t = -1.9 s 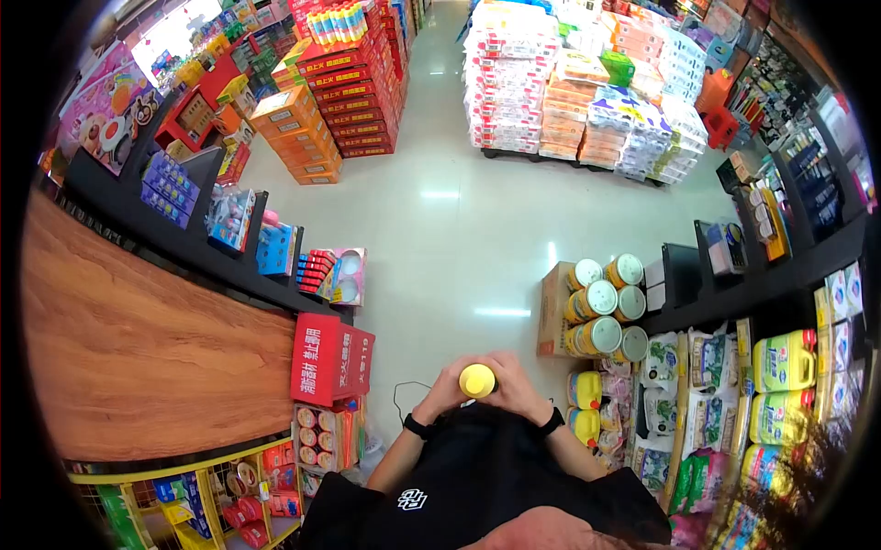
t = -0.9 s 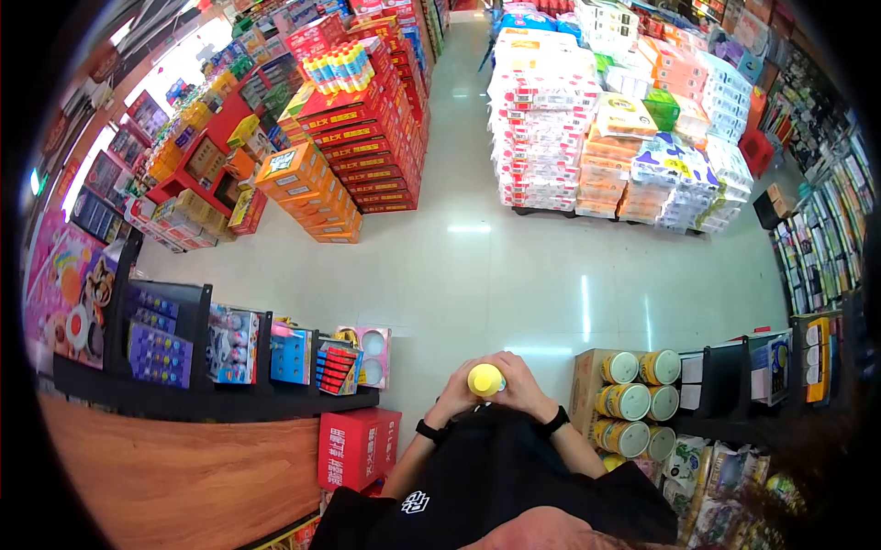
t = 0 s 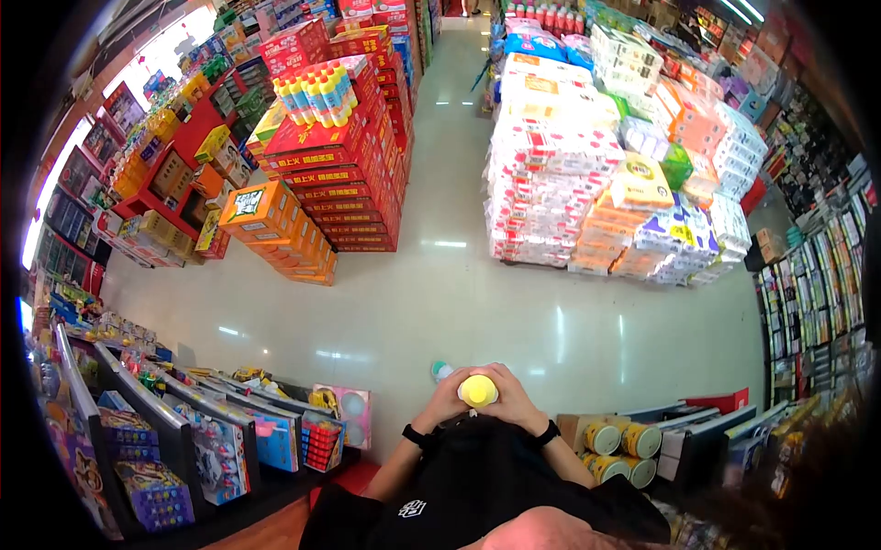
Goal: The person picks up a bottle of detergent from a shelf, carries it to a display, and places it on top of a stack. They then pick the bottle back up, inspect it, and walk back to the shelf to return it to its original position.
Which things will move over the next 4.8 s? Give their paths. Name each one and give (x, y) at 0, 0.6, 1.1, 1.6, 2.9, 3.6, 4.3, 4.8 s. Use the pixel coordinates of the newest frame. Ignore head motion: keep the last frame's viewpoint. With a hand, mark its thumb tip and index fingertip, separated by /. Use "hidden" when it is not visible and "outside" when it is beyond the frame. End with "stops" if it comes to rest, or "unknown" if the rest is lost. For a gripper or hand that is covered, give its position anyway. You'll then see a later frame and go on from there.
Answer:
yellow detergent bottle with yellow cap: (478, 393) (417, 297) (370, 248) (343, 175) (279, 117) (276, 118) (280, 113) (279, 110)
left hand: (481, 397)/(483, 372) (434, 311)/(415, 279) (391, 270)/(380, 249) (361, 203)/(353, 191) (290, 136)/(286, 128) (286, 129)/(282, 125) (288, 125)/(284, 120) (287, 123)/(284, 117)
right hand: (477, 404)/(473, 373) (419, 313)/(411, 282) (372, 261)/(362, 234) (343, 183)/(340, 164) (280, 128)/(284, 111) (275, 125)/(285, 111) stops

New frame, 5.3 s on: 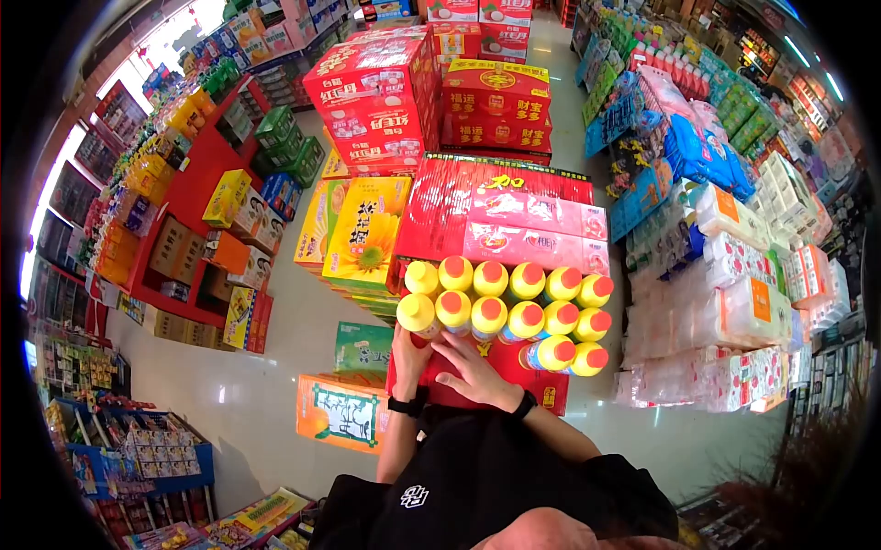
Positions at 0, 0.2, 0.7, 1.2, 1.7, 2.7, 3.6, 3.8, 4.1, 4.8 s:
left hand: (438, 336)/(419, 315) (439, 337)/(417, 313) (439, 336)/(418, 314) (432, 369)/(407, 346) (481, 437)/(477, 427) (558, 525)/(556, 512) (610, 549)/(609, 541) outside/(607, 542) outside outside
right hand: (437, 379)/(434, 343) (437, 380)/(433, 346) (437, 399)/(434, 367) (457, 425)/(460, 396) (509, 477)/(515, 454) outside outside outside outside outside

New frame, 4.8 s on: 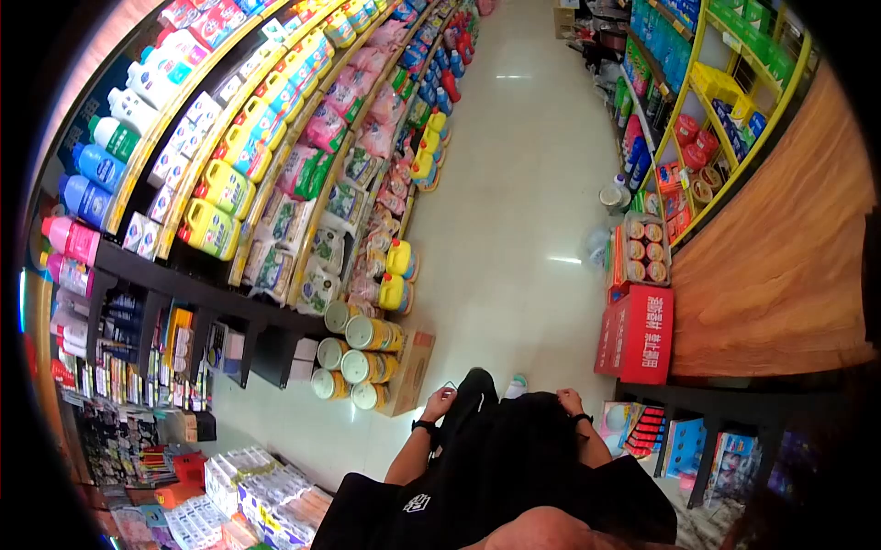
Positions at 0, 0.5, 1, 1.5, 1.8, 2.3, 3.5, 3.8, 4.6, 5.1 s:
left hand: (456, 390)/(454, 389) (474, 309)/(474, 308) (480, 154)/(478, 150) (498, 105)/(496, 101) (503, 74)/(501, 72) (485, 54)/(483, 54) (443, 26)/(441, 25) (447, 14)/(445, 14) outside outside
right hand: (554, 389)/(557, 392) (577, 333)/(580, 333) (547, 169)/(551, 161) (518, 106)/(521, 99) (523, 74)/(524, 69) (503, 52)/(501, 49) (452, 23)/(451, 21) (456, 10)/(455, 9) outside outside

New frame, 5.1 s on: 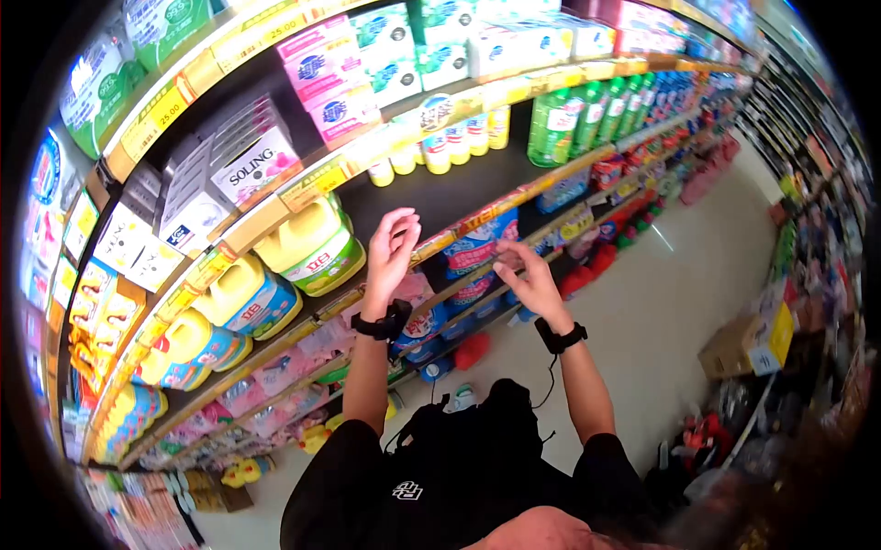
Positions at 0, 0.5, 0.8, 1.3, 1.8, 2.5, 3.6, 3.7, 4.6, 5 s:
yellow detergent bottle with red cap: (436, 151) (445, 174) (452, 191) (465, 227) (461, 427) outside outside outside outside outside
left hand: (416, 227)/(411, 211) (422, 161)/(421, 158) (439, 158)/(429, 154) (490, 225)/(436, 218) (492, 429)/(436, 443) outside outside outside outside outside
right hand: (497, 269)/(501, 246) (450, 157)/(443, 151) (448, 163)/(443, 156) (480, 235)/(442, 194) (484, 437)/(427, 411) outside/(376, 548) outside outside outside outside

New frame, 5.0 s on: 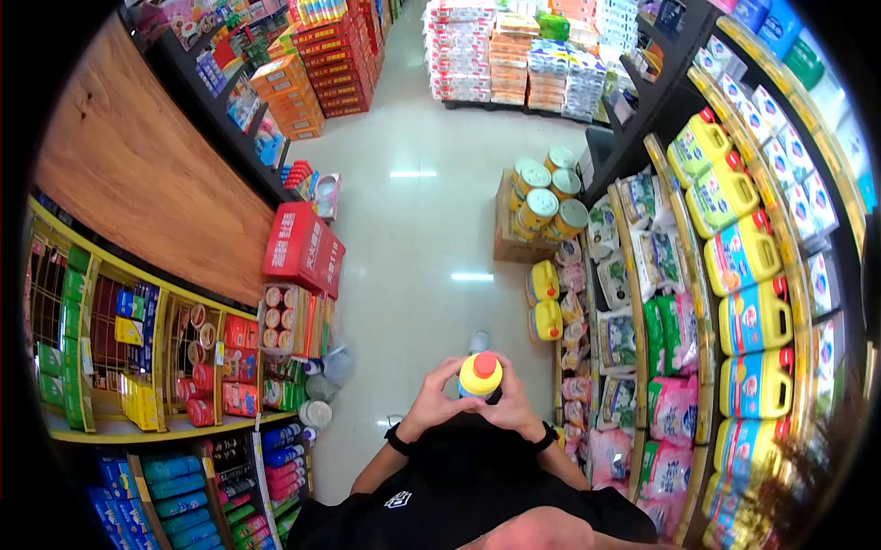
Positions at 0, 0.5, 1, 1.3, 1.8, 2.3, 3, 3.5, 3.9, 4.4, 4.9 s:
yellow detergent bottle with red cap: (480, 377) (504, 248) (484, 181) (455, 127) (398, 103) (367, 87) (353, 58) (357, 48) (345, 36) (326, 32) (319, 32)
left hand: (482, 404)/(477, 360) (520, 265)/(501, 234) (492, 193)/(477, 168) (461, 133)/(449, 115) (405, 104)/(390, 92) (374, 86)/(359, 81) (359, 55)/(348, 52) (362, 49)/(354, 45) (350, 34)/(342, 34) (331, 30)/(323, 32) (322, 28)/(315, 29)
right hand: (465, 401)/(485, 351) (503, 274)/(511, 226) (478, 196)/(481, 172) (446, 144)/(450, 124) (395, 118)/(396, 105) (367, 99)/(366, 89) (354, 67)/(354, 58) (355, 53)/(358, 49) (343, 40)/(345, 37) (324, 35)/(326, 34) (318, 36)/(320, 35)

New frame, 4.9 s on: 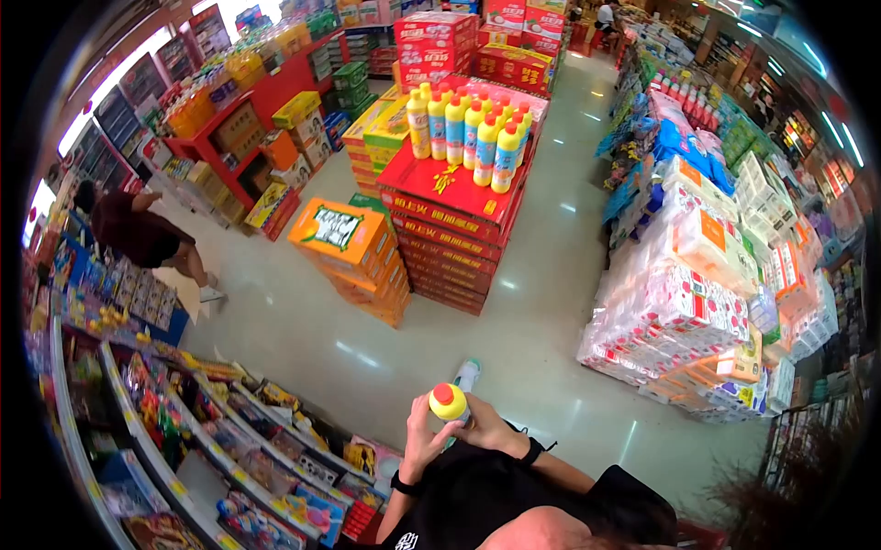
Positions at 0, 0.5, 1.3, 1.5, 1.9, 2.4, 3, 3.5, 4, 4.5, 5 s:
yellow detergent bottle with red cap: (449, 404) (466, 283) (461, 188) (454, 172) (448, 165) (461, 163) (457, 164) (460, 159) (465, 146) stops
left hand: (463, 421)/(441, 393) (476, 298)/(458, 270) (468, 192)/(465, 166) (455, 175)/(454, 149) (446, 167)/(450, 143) (461, 163)/(460, 141) (459, 169)/(456, 144) (463, 165)/(456, 140) (467, 161)/(458, 137) (469, 162)/(457, 137) (458, 168)/(443, 146)
right hand: (444, 434)/(450, 401) (460, 303)/(468, 273) (454, 209)/(468, 192) (445, 191)/(460, 176) (438, 182)/(454, 171) (443, 187)/(466, 185) (451, 187)/(464, 182) (448, 185)/(458, 182) (450, 183)/(460, 177) (447, 191)/(457, 182) (450, 213)/(456, 206)

